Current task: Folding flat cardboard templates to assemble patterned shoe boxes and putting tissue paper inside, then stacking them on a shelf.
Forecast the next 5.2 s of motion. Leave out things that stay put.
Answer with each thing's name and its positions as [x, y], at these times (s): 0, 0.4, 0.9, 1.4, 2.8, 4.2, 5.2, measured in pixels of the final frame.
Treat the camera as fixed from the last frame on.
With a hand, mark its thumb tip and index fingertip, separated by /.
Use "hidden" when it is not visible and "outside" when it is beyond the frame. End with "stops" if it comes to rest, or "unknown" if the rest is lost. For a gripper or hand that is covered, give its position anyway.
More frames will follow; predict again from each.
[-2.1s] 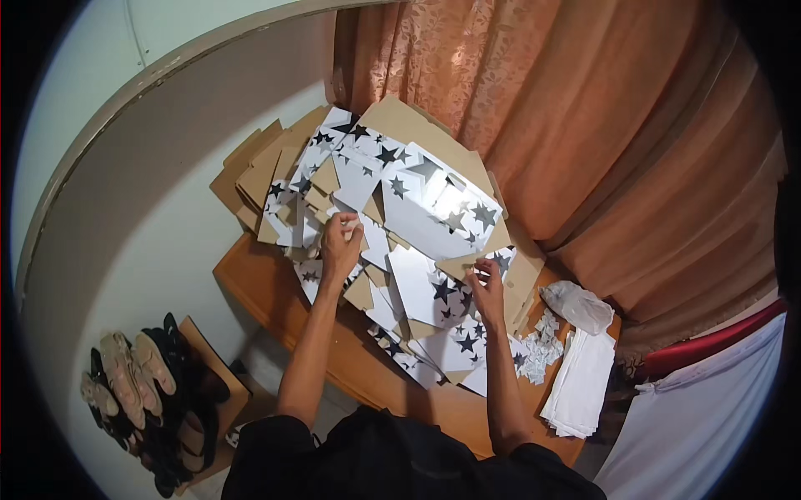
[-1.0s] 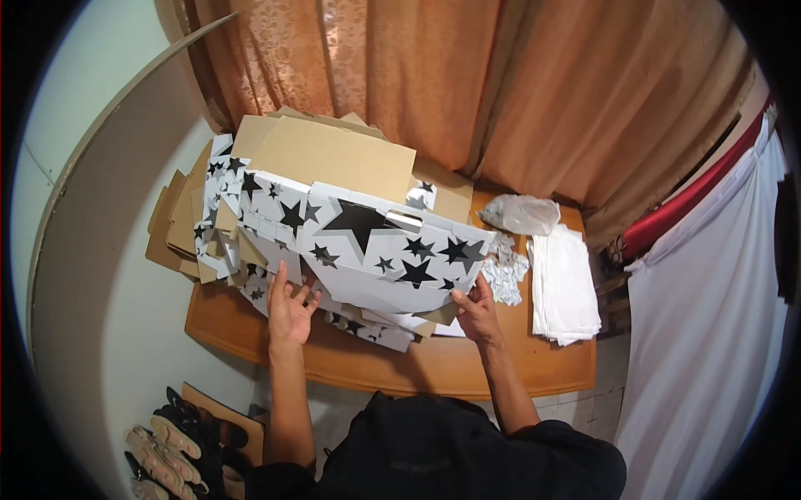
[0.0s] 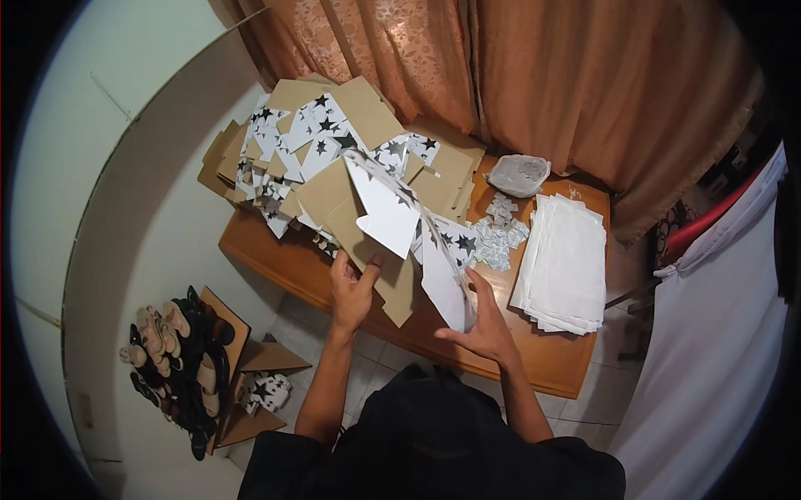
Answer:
star-patterned cardboard shoe box: [390, 237] [342, 297] [405, 353] [555, 328] [475, 328] [532, 327] [511, 324]
left hand: [377, 259]/[370, 245] [305, 296]/[305, 278] [373, 348]/[362, 315] [494, 316]/[488, 288] [469, 333]/[439, 295] [529, 356]/[517, 301] [503, 347]/[516, 287]
right hand: [438, 330]/[471, 271] [420, 326]/[426, 313] [452, 348]/[458, 323] [601, 312]/[597, 286] [474, 342]/[490, 299] [530, 336]/[550, 296] [534, 312]/[559, 284]

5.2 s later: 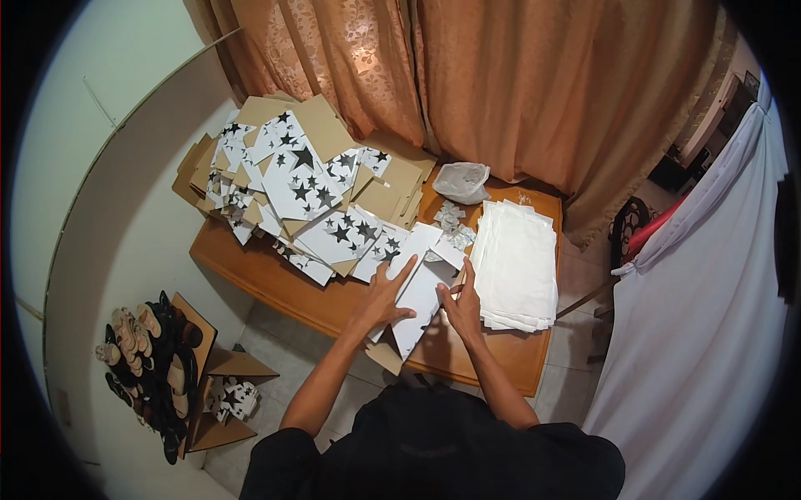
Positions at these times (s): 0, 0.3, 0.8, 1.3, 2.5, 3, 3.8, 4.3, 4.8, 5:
star-patterned cardboard shoe box: [414, 292] [405, 292] [400, 289] [403, 288] [404, 291] [401, 282] [388, 293] [382, 294] stops
left hand: [413, 318]/[416, 258] [400, 312]/[417, 267] [401, 320]/[405, 275] [411, 316]/[410, 279] [412, 321]/[420, 288] [361, 291]/[351, 277] [360, 319]/[356, 295] stops
right hand: [442, 286]/[467, 260] [456, 271]/[460, 267] [456, 272]/[461, 264] [444, 307]/[435, 280] [437, 319]/[426, 292] [430, 308]/[432, 281] [382, 299]/[385, 279] [369, 296]/[366, 280] stops

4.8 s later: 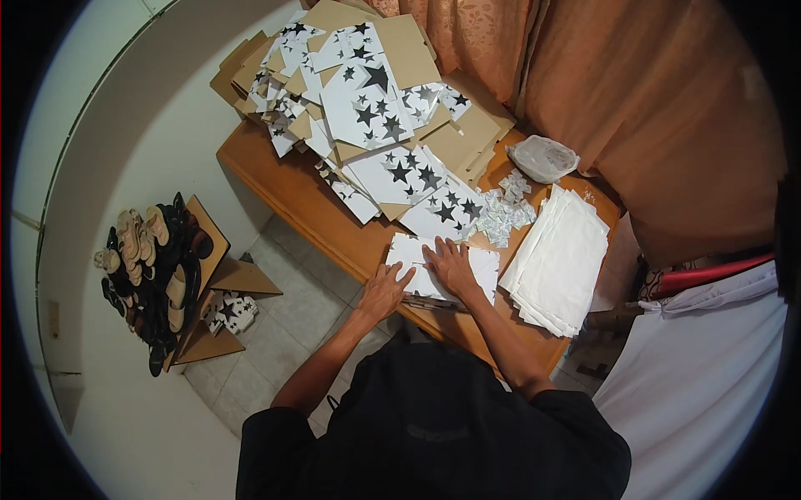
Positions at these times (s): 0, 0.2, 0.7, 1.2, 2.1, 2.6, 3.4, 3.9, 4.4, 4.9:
star-patterned cardboard shoe box: [441, 271] [441, 272] [442, 271] [463, 223] [435, 269] [440, 267] [452, 279] [484, 301] [484, 259] [453, 280]
left hand: [405, 293]/[413, 270] [412, 292]/[415, 269] [398, 271]/[391, 264] [397, 262]/[377, 230] [393, 290]/[375, 268] [387, 308]/[393, 295] [424, 254]/[426, 249] [452, 293]/[447, 283] [457, 287]/[453, 273] [441, 322]/[436, 316]
right hand: [426, 265]/[426, 247] [426, 270]/[425, 250] [482, 269]/[504, 258] [551, 245]/[539, 237] [475, 296]/[493, 278] [487, 292]/[495, 279] [507, 298]/[510, 293] [497, 314]/[527, 294] [486, 349]/[537, 297] [491, 314]/[501, 286]

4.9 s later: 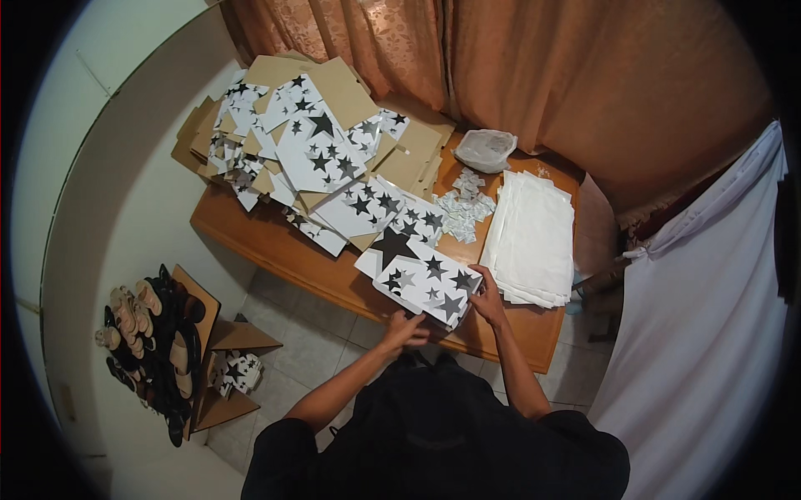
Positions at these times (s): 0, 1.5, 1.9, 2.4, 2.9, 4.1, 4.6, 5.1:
white tissue paper sheet: [531, 237] [531, 237] [531, 237] [531, 237] [531, 237] [549, 223] [553, 230] [544, 264]
left hand: [421, 315]/[417, 312] [365, 240]/[360, 227] [364, 276]/[359, 242] [362, 278]/[356, 248] [366, 276]/[359, 247] [560, 252]/[557, 233] [562, 226]/[564, 223] [549, 259]/[560, 249]
right hand: [467, 296]/[469, 269] [453, 263]/[459, 244] [446, 274]/[452, 251] [444, 272]/[450, 251] [448, 272]/[454, 253] [568, 249]/[575, 230] [579, 224]/[585, 214] [577, 241]/[582, 240]

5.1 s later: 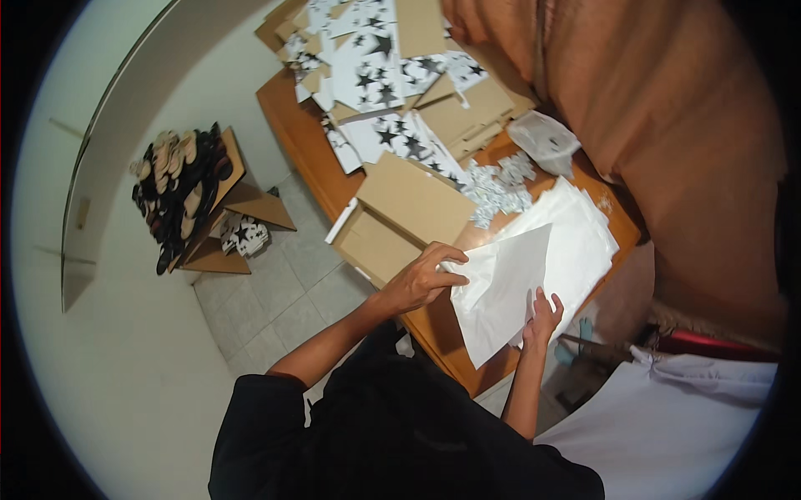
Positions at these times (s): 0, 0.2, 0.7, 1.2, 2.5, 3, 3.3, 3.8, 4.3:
white tissue paper sheet: [497, 287] [447, 282] [327, 269] [302, 238] [367, 227] [368, 235] stops
left hand: [444, 282]/[463, 281] [343, 285]/[358, 288] [212, 256]/[207, 254] [198, 206]/[203, 193] [306, 212]/[312, 202] [310, 224]/[331, 198] [321, 214]/[341, 198] [318, 211]/[343, 190] [316, 208]/[335, 189]
right hand: [538, 290]/[552, 293] [491, 290]/[517, 288] [344, 272]/[368, 272] [302, 250]/[309, 242] [344, 233]/[346, 219] [345, 227]/[347, 205] [354, 227]/[359, 206] stops

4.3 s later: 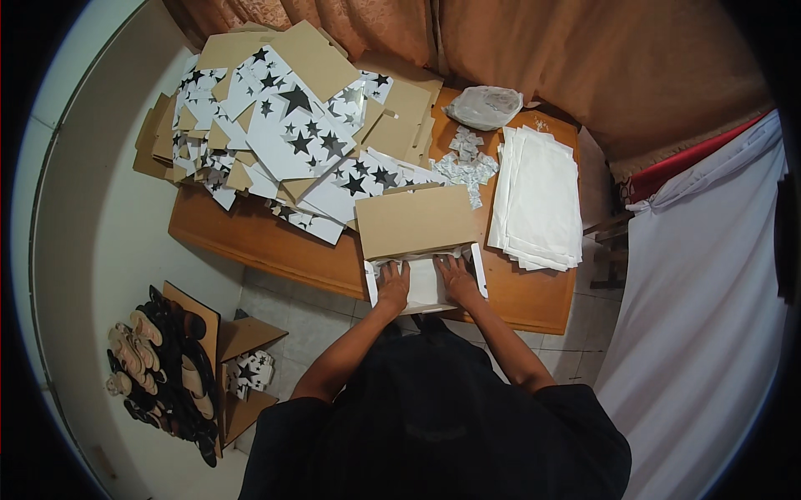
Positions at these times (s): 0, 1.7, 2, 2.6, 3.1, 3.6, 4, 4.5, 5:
small silica gel packet: hidden hidden hidden [490, 147] [500, 152] [444, 247] [422, 279] stops
left hand: [398, 295]/[403, 264] [400, 262]/[392, 247] [490, 173]/[484, 167] [496, 138]/[492, 134] [504, 137]/[501, 133] [447, 244]/[446, 235] [375, 249]/[371, 243] [368, 251]/[358, 237] [389, 280]/[383, 265]
right hand: [446, 280]/[436, 258] [497, 261]/[500, 247] [515, 197]/[517, 188] [505, 138]/[504, 130] [510, 138]/[510, 136] [453, 240]/[456, 231] [463, 238]/[466, 226] [470, 231]/[480, 217] [482, 260]/[490, 247]

